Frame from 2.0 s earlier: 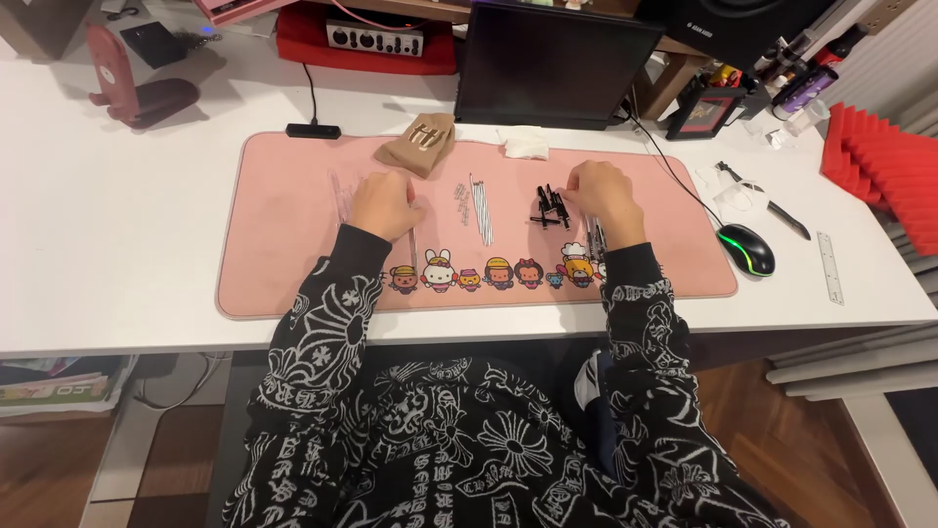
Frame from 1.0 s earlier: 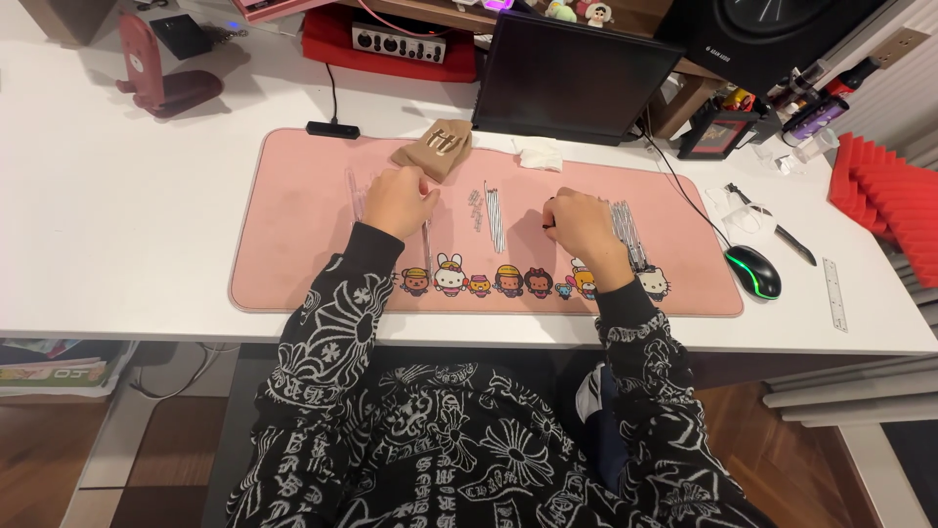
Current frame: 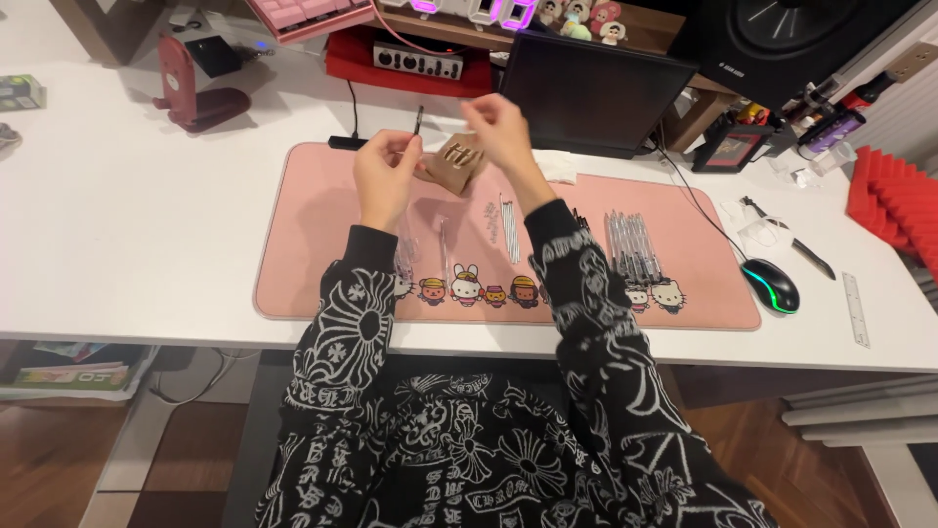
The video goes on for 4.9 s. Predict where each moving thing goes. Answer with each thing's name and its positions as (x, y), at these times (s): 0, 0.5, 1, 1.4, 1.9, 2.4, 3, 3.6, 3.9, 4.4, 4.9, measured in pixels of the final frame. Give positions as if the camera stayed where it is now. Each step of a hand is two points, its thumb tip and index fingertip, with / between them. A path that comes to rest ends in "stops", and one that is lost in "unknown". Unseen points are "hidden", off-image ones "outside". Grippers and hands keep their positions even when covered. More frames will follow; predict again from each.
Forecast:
small black pen part: (419, 119) (425, 125) (439, 118) (453, 132) (461, 139) hidden hidden hidden hidden (442, 150) (444, 150)
left hand: (418, 139)/(419, 142) (428, 144)/(422, 140) (439, 137)/(439, 136) (448, 148)/(452, 151) (453, 163)/(452, 157) (455, 167)/(452, 162) (451, 169)/(450, 162) (448, 167)/(448, 162) (449, 166)/(449, 160) (441, 154)/(443, 150) (445, 157)/(449, 152)
right hand: (462, 104)/(464, 109) (476, 146)/(490, 128) (474, 133)/(471, 124) (471, 148)/(469, 149) (459, 152)/(454, 143) (463, 150)/(457, 150) (464, 149)/(458, 146) (461, 154)/(455, 151) (465, 148)/(459, 149) (457, 152)/(457, 158) (454, 157)/(455, 166)

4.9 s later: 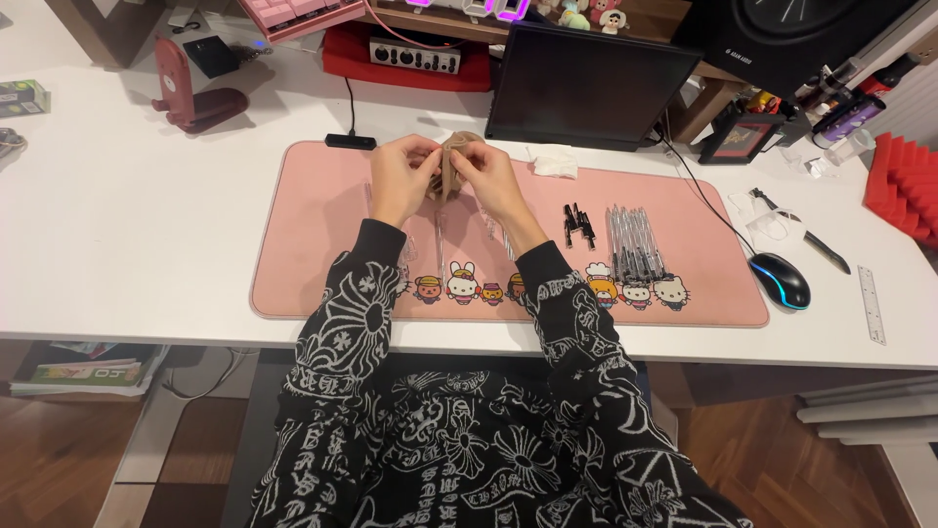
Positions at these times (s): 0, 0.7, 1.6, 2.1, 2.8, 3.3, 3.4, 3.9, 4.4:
left hand: (439, 153)/(443, 147) (438, 146)/(441, 139) (431, 137)/(432, 133) (452, 157)/(451, 152) (444, 154)/(448, 178) (441, 147)/(448, 173) (442, 151)/(450, 176) (446, 155)/(443, 160) (441, 147)/(444, 173)
right hand: (448, 153)/(450, 162) (455, 146)/(455, 149) (459, 143)/(457, 147) (461, 144)/(455, 144) (458, 141)/(453, 148) (461, 140)/(457, 146) (461, 141)/(458, 147) (461, 140)/(457, 146) (460, 140)/(458, 138)

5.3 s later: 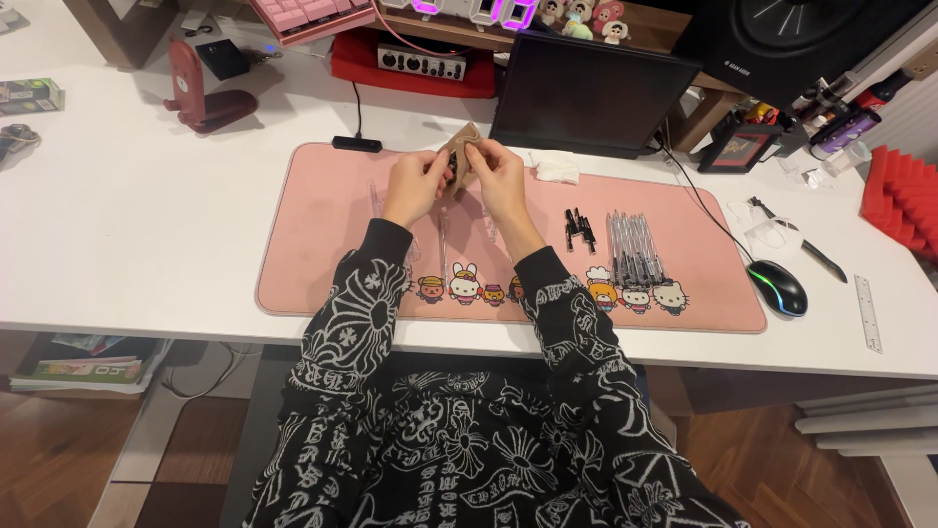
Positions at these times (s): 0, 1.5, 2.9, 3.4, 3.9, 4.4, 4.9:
small black pen part: (451, 161) hidden (440, 152) (442, 148) (444, 143) (447, 138) (486, 150)
left hand: (447, 154)/(451, 178) (444, 146)/(439, 152) (446, 165)/(442, 153) (452, 164)/(450, 166) (449, 157)/(446, 161) (441, 147)/(439, 154) (472, 165)/(466, 171)
right hand: (465, 145)/(463, 140) (458, 148)/(456, 145) (460, 149)/(454, 144) (461, 147)/(454, 146) (462, 147)/(459, 151) (483, 138)/(486, 129) (491, 140)/(482, 142)

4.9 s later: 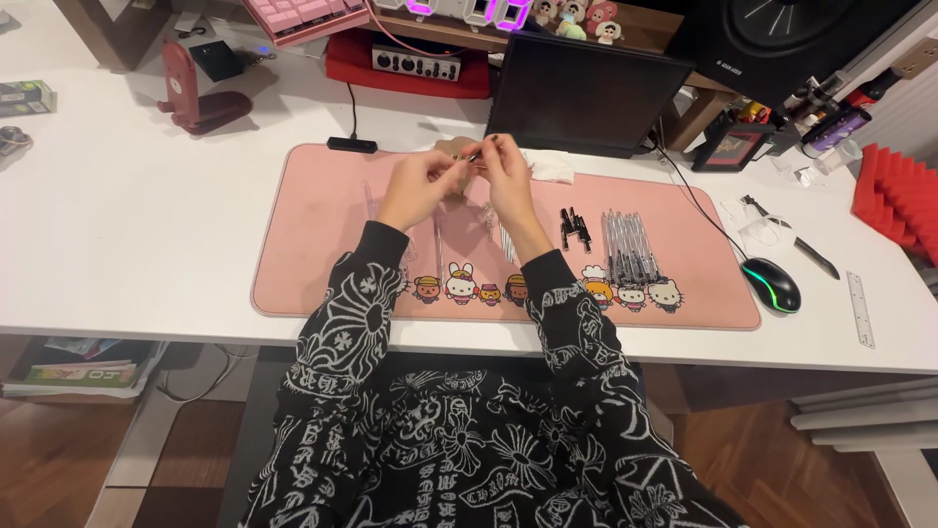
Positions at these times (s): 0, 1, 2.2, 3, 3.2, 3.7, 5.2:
small black pen part: (482, 150) (480, 141) (495, 135) (479, 155) (479, 155) (480, 158) (466, 172)
clear pen barrel: (438, 246) (438, 246) (444, 210) (435, 199) (435, 197) (436, 197) (448, 214)
left hand: (468, 164)/(463, 170) (449, 220)/(444, 203) (463, 167)/(468, 168) (468, 171)/(471, 172) stops
right hand: (487, 139)/(478, 141) (496, 145)/(492, 135) (509, 136)/(508, 127) (493, 143)/(487, 134) (493, 144)/(486, 138) (493, 145)/(486, 141) (470, 156)/(458, 153)

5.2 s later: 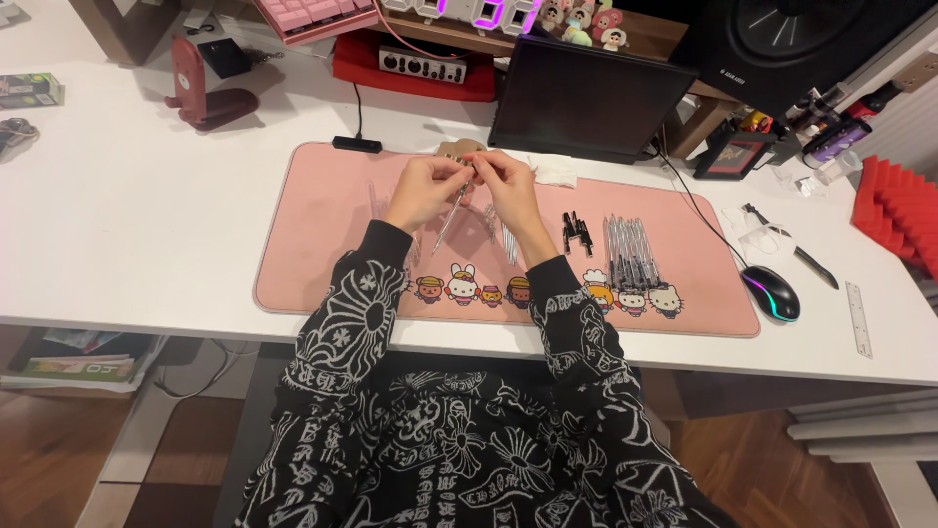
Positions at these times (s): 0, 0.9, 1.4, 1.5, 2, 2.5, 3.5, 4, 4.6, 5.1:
small black pen part: (471, 175) (475, 164) (478, 168) (477, 168) (478, 173) (481, 172) (480, 162) (484, 158) (506, 150) (498, 176)
clear pen barrel: (451, 216) (457, 210) (460, 210) (459, 210) (461, 208) (468, 206) (469, 208) (470, 205) (466, 146) (460, 151)
left hand: (476, 170)/(474, 173) (478, 170)/(479, 167) (483, 166)/(484, 167) (481, 164)/(482, 164) (481, 168)/(480, 164) (487, 160)/(478, 168) (486, 168)/(489, 173) (486, 169)/(486, 171) (455, 148)/(454, 138) (443, 134)/(452, 137)
right hand: (475, 158)/(463, 155) (481, 156)/(469, 145) (483, 151)/(480, 144) (482, 153)/(479, 146) (484, 159)/(481, 155) (487, 156)/(488, 141) (485, 156)/(482, 142) (489, 158)/(492, 128) (513, 146)/(519, 142) (485, 169)/(473, 153)

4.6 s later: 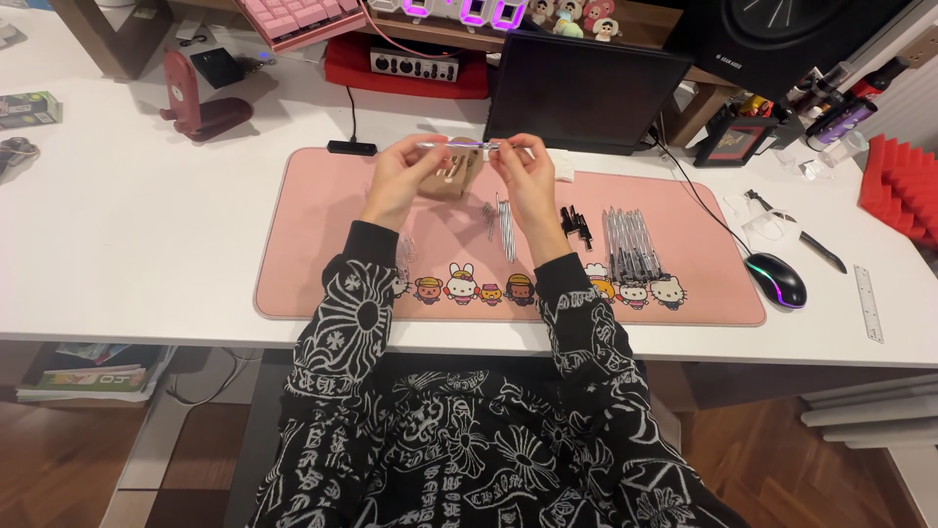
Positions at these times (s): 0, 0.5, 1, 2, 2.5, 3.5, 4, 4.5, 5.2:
small black pen part: (500, 147) (493, 174) (478, 172) (497, 170) (466, 175) (456, 149) (417, 131) (478, 166) (517, 141)
clear pen barrel: (459, 145) (453, 150) (445, 149) (456, 151) (435, 146) (500, 142) (460, 159) (448, 203) (475, 150)
left hand: (447, 147)/(446, 137) (435, 134)/(444, 136) (427, 133)/(438, 138) (436, 136)/(445, 137) (437, 139)/(450, 144) (429, 136)/(455, 143) (426, 133)/(430, 136) (470, 169)/(477, 171) (417, 127)/(453, 149)
right hand: (506, 143)/(512, 138) (478, 167)/(466, 152) (492, 184)/(460, 148) (520, 149)/(482, 154) (496, 157)/(462, 141) (515, 141)/(503, 133) (468, 177)/(469, 147) (480, 167)/(465, 158) (527, 138)/(521, 140)

